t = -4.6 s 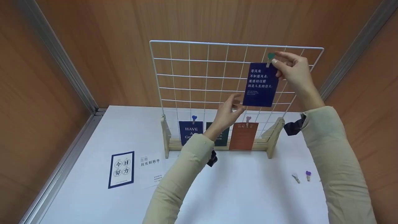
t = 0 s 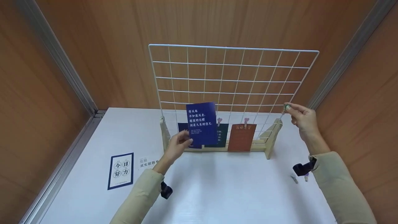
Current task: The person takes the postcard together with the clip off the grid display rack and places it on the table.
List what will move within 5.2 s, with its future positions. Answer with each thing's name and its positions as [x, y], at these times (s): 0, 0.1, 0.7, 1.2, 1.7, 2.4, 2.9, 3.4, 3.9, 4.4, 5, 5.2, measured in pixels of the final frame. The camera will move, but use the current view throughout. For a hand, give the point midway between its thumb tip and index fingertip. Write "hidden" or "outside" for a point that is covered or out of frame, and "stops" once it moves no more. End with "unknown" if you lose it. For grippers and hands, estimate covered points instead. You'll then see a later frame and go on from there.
blue postcard with Chinese text: [201, 124] [200, 126] [193, 139] [189, 150] [185, 162] [179, 174] stops
green heart clip: [285, 110] [285, 112] [281, 138] [279, 150] [279, 159] [282, 170] [284, 179] stops
left hand: [190, 138] [188, 140] [183, 154] [178, 164] [174, 175] [167, 186] [167, 186] [166, 183] [165, 182] [164, 171] [171, 148] [174, 145]
right hand: [283, 106] [281, 110] [279, 135] [277, 147] [277, 157] [280, 168] [282, 176] [283, 177] [283, 177] [280, 165] [260, 142] [253, 139]

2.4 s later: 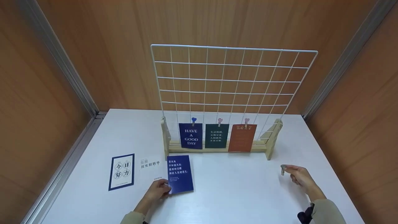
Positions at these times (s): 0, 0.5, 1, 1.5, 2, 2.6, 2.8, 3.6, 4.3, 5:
green heart clip: [283, 170] [284, 179] stops
left hand: [168, 187] [167, 187] [166, 184] [166, 182] [165, 172] [172, 148] [175, 145] [178, 138] stops
right hand: [281, 168] [283, 177] [283, 178] [284, 178] [280, 166] [260, 142] [253, 139] [220, 134] [203, 125] [192, 120]

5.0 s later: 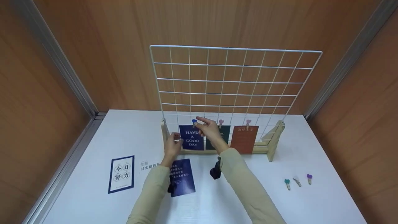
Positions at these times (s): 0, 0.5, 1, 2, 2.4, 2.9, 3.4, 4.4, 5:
blue HAVE A GOOD DAY postcard: [192, 138] [192, 138] [192, 138] [192, 139] [192, 142] [194, 148] [196, 152] [206, 163] [209, 170]
blue heart clip: [194, 123] [194, 122] [195, 122] [196, 121] [199, 125] [205, 133] [212, 136] [223, 145] [228, 153]
left hand: [178, 137] [180, 137] [179, 137] [178, 137] [179, 142] [182, 148] [184, 152] [192, 161] [195, 167]
right hand: [193, 121] [191, 120] [191, 121] [193, 119] [196, 123] [202, 130] [209, 134] [220, 144] [225, 151]

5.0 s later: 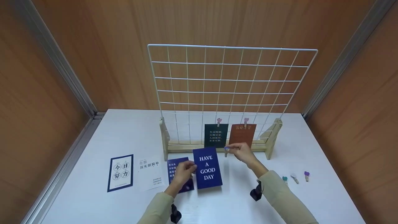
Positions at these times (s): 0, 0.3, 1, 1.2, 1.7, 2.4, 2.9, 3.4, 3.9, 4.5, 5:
blue HAVE A GOOD DAY postcard: [207, 168] [208, 169] [208, 173] [208, 174] stops
blue heart clip: [226, 151] [231, 154] [248, 163] [253, 165] [266, 169] [277, 179] stops
left hand: [194, 165] [194, 167] [194, 172] [194, 172] [194, 173] [192, 173] [191, 173] [189, 167] [192, 159] [196, 147] [199, 140]
right hand: [223, 149] [229, 152] [245, 160] [251, 164] [265, 167] [275, 176] [276, 178] [277, 175] [269, 153] [247, 137] [232, 131]

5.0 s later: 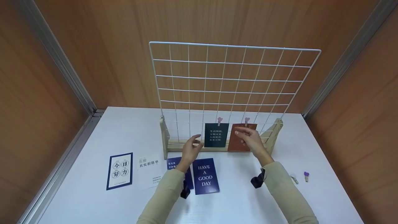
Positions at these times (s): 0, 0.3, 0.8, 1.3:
right hand: [233, 130] [227, 128] [220, 123] [217, 120]

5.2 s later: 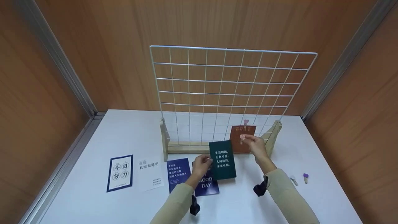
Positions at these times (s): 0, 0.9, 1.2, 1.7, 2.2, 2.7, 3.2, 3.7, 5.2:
dark green postcard: [223, 160] [228, 171] [229, 175] [229, 178] stops
pink heart clip: [242, 139] [253, 153] [258, 157] [265, 167] [270, 180] stops
left hand: [209, 159] [214, 170] [215, 173] [217, 175] [216, 177] [215, 176] [213, 173] [214, 155] [227, 137]
right hand: [239, 136] [249, 151] [255, 155] [261, 165] [266, 176] [268, 178] [268, 173] [265, 149] [244, 122]

